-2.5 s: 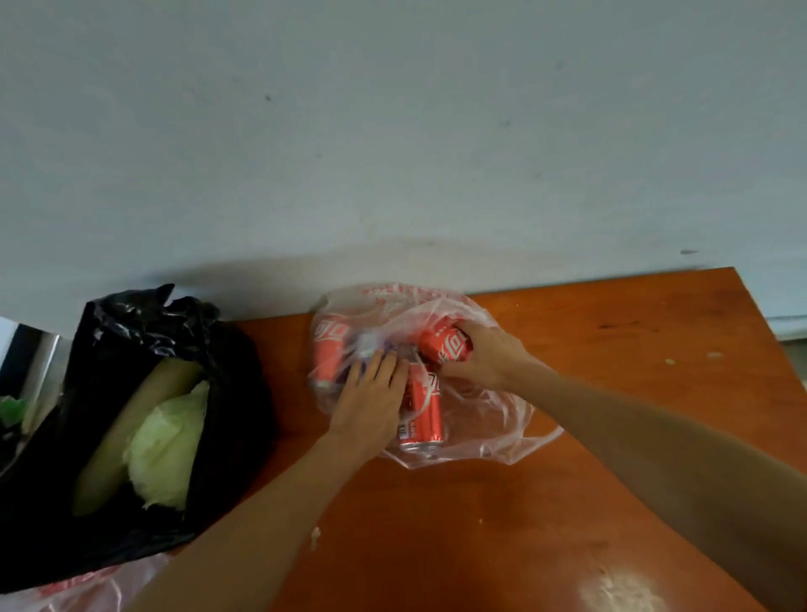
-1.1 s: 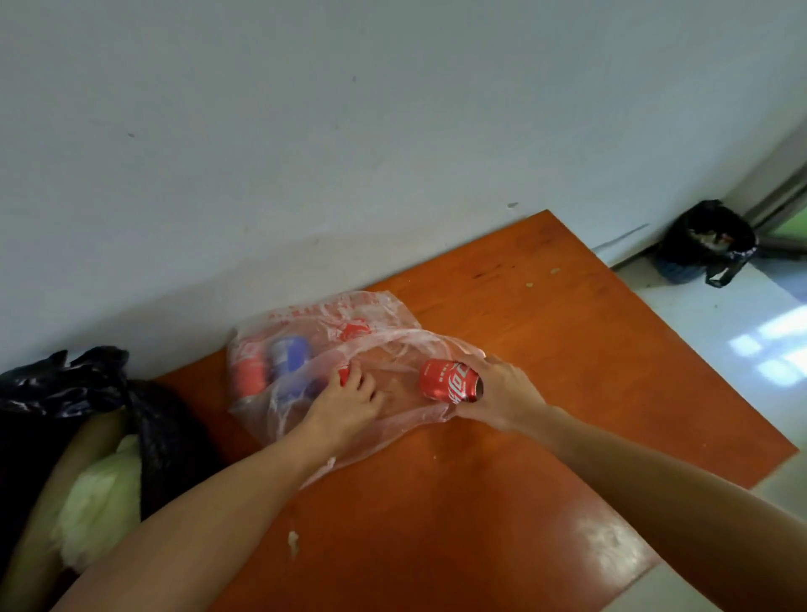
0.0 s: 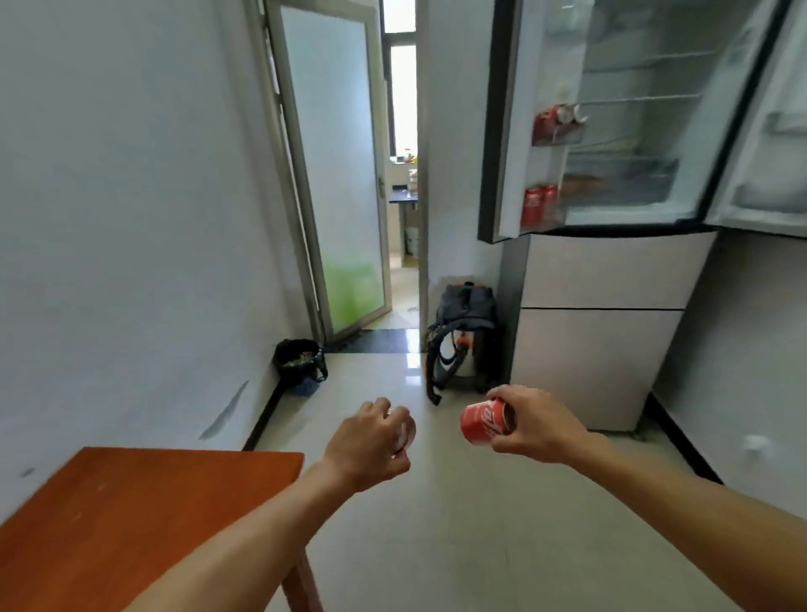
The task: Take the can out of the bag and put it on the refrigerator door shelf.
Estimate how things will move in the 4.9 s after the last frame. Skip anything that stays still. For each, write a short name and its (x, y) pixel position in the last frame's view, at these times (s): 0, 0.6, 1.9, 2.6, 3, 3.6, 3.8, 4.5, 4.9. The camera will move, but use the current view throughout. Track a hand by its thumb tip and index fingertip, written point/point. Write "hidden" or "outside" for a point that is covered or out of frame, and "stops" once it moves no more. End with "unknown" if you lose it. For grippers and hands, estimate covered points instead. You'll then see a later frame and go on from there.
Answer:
red Coca-Cola can: (485, 421) (746, 345) outside outside outside outside hidden hidden hidden
slim red Coca-Cola can: (402, 432) (659, 336) outside (796, 165) (795, 163) outside hidden hidden hidden
left hand: (406, 452)/(405, 415) (657, 352)/(649, 340) (799, 183)/(803, 162) (782, 184)/(797, 166) (771, 188)/(779, 177) (655, 267)/(648, 266) (611, 296)/(599, 293) (498, 608)/(470, 610) outside
right hand: (487, 447)/(487, 396) (734, 370)/(745, 343) outside outside outside (682, 248)/(673, 245) (633, 275)/(622, 272) (489, 499)/(469, 493) outside

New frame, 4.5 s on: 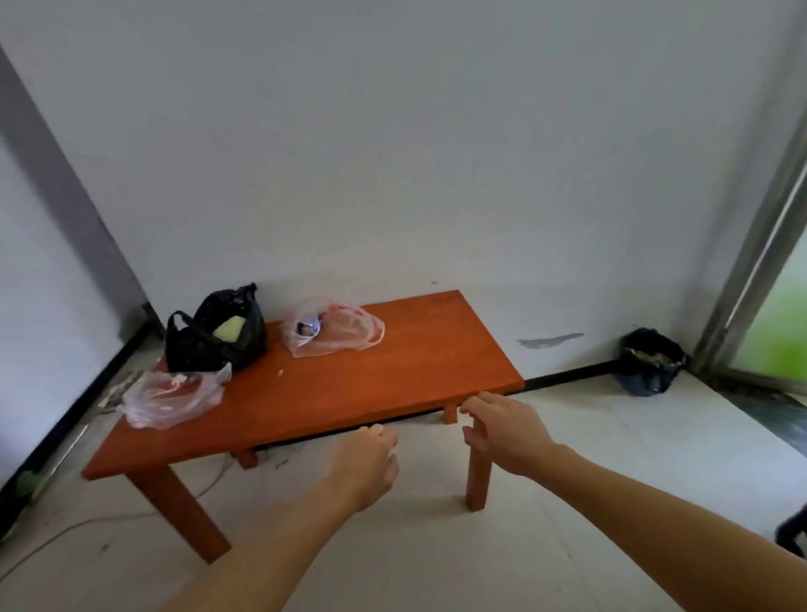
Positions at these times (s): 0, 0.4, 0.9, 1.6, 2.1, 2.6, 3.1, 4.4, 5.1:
slim red Coca-Cola can: hidden hidden (286, 323) (286, 323) (290, 322) (297, 332) (295, 332) (413, 287) outside
blue Pepsi can: (309, 328) (309, 328) (309, 328) (309, 328) (304, 327) (315, 332) (317, 337) (453, 309) outside
clear plastic bag with red print: (330, 328) (330, 328) (330, 328) (321, 330) (316, 337) (323, 344) (321, 347) (342, 324) (342, 324)
left hand: (399, 447)/(398, 439) (306, 399)/(306, 397) (302, 330)/(302, 330) (290, 322)/(293, 321) (288, 318)/(283, 316) (294, 342)/(292, 322) (292, 342)/(285, 325) (412, 299)/(424, 285) (798, 386)/outside
right hand: (459, 422)/(458, 410) (354, 370)/(351, 360) (330, 318)/(329, 306) (305, 305)/(307, 307) (298, 311)/(302, 315) (312, 332)/(309, 320) (313, 343)/(310, 329) (439, 316)/(456, 296) outside

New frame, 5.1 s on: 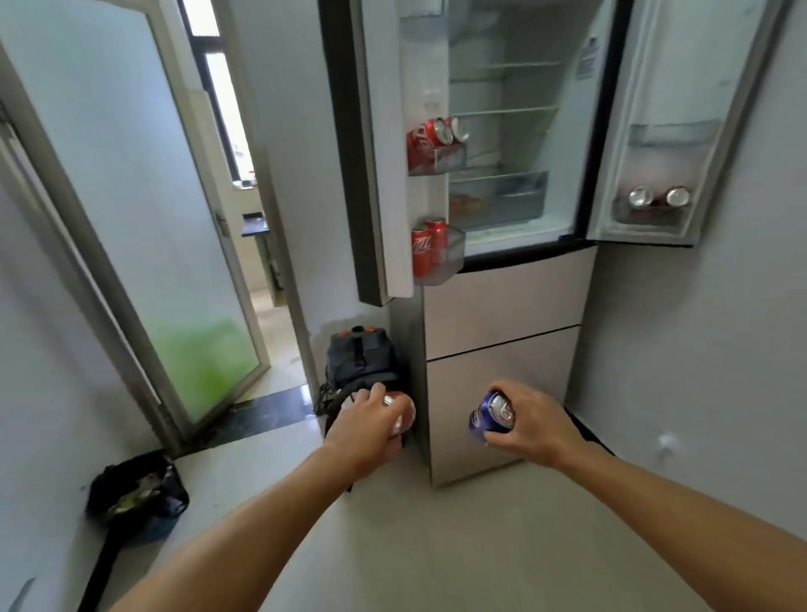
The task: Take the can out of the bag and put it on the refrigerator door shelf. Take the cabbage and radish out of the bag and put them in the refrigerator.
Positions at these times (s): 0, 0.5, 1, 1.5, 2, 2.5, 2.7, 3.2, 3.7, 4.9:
slim red Coca-Cola can: (398, 411) (585, 268) (660, 112) (672, 104) (681, 110) (705, 108) (705, 108) hidden hidden hidden
blue Pepsi can: (492, 415) (650, 280) (723, 109) (711, 107) (711, 111) (735, 105) (735, 105) hidden hidden hidden
left hand: (403, 432)/(407, 397) (578, 287)/(586, 261) (650, 130)/(659, 105) (677, 111)/(678, 85) (675, 112)/(679, 94) (635, 166)/(628, 157) (598, 208)/(588, 206) (533, 404)/(514, 408) unknown
right hand: (485, 438)/(489, 399) (637, 296)/(648, 268) (708, 125)/(735, 90) (695, 112)/(722, 89) (715, 102)/(726, 87) (696, 138)/(692, 125) (634, 184)/(626, 173) (538, 367)/(514, 357) unknown

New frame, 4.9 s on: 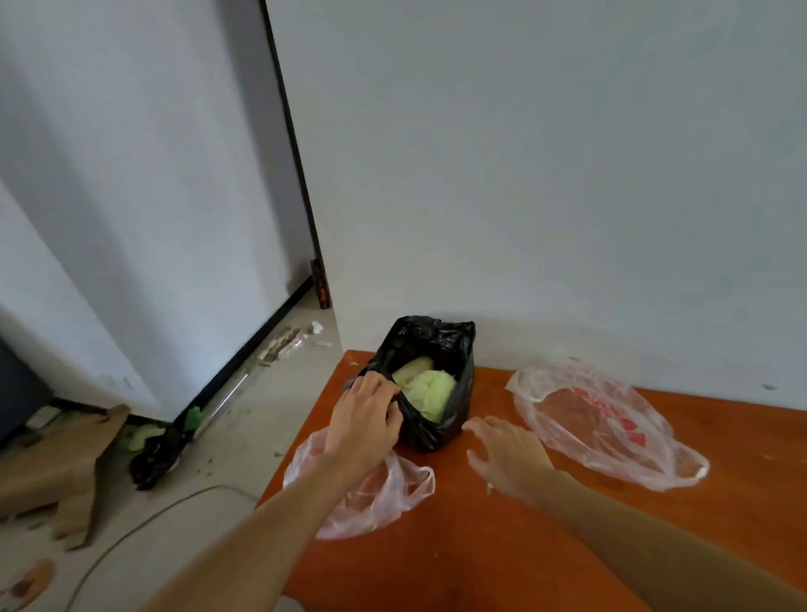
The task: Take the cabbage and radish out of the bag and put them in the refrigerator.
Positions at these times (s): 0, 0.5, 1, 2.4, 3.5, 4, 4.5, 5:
green cabbage: (430, 392) (424, 395) (426, 412) (475, 485) outside hidden hidden hidden
black plastic bag: (420, 381) (413, 382) (408, 390) (430, 409) (430, 409) hidden hidden hidden
left hand: (395, 399)/(396, 391) (402, 386)/(402, 394) (398, 371)/(399, 373) (496, 431)/(489, 463) outside unknown
right hand: (467, 445)/(461, 421) (418, 362)/(418, 354) (408, 401)/(413, 385) (500, 446)/(523, 461) outside unknown

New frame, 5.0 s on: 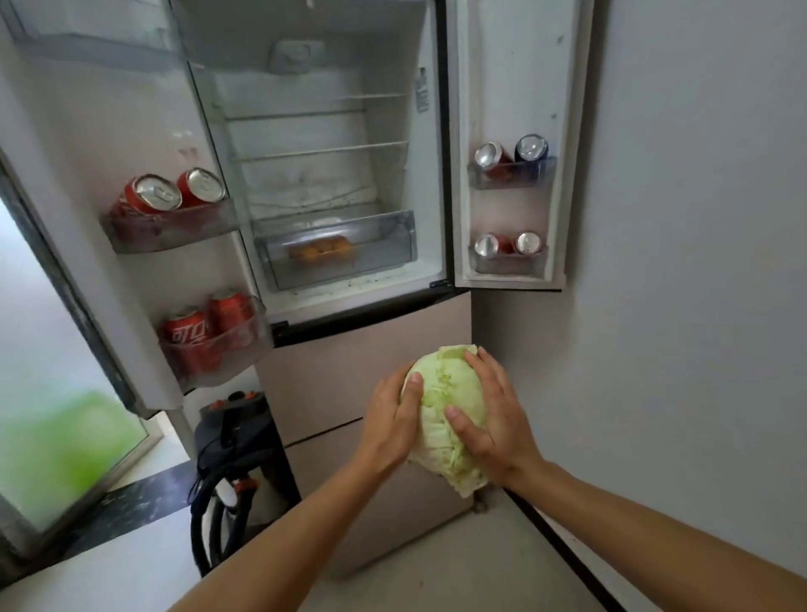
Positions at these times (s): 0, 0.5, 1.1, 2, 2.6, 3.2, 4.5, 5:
green cabbage: (449, 414) (399, 261) (369, 182) (356, 183) (356, 178) (363, 170) hidden hidden
left hand: (418, 371)/(426, 363) (379, 236)/(383, 236) (354, 161)/(355, 166) (346, 166)/(351, 171) (339, 181)/(338, 186) (329, 197)/(323, 198) outside unknown
right hand: (448, 406)/(466, 348) (400, 254)/(411, 223) (370, 170)/(383, 155) (357, 169)/(362, 160) (360, 169)/(367, 159) (354, 193)/(356, 188) outside unknown

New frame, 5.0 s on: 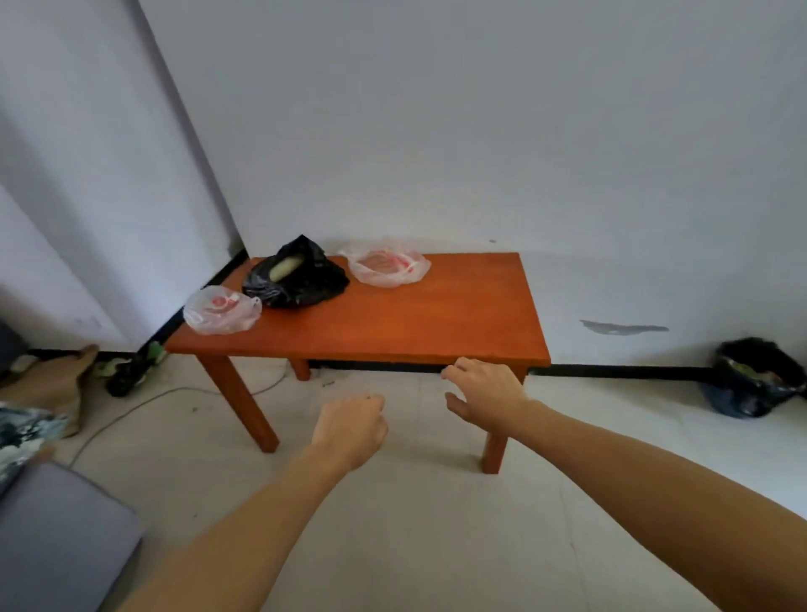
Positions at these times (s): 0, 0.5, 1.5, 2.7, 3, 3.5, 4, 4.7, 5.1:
long white radish: (286, 268) (286, 268) (286, 268) (277, 272) (286, 281) (283, 267) (281, 273) (282, 215) (306, 200)
black plastic bag: (295, 275) (295, 275) (275, 259) (295, 290) (287, 303) (289, 301) (287, 297) (275, 278) (257, 259)
left hand: (382, 409)/(377, 411) (280, 329)/(279, 334) (267, 256)/(266, 259) (259, 275)/(261, 269) (259, 281)/(271, 274) (265, 279)/(272, 274) (250, 285)/(258, 268) (261, 256)/(264, 256) (283, 230)/(287, 229)
right hand: (440, 388)/(437, 370) (322, 317)/(320, 309) (287, 241)/(289, 240) (295, 257)/(300, 264) (309, 272)/(314, 274) (303, 253)/(304, 249) (271, 282)/(271, 270) (273, 221)/(286, 204) (293, 204)/(312, 184)

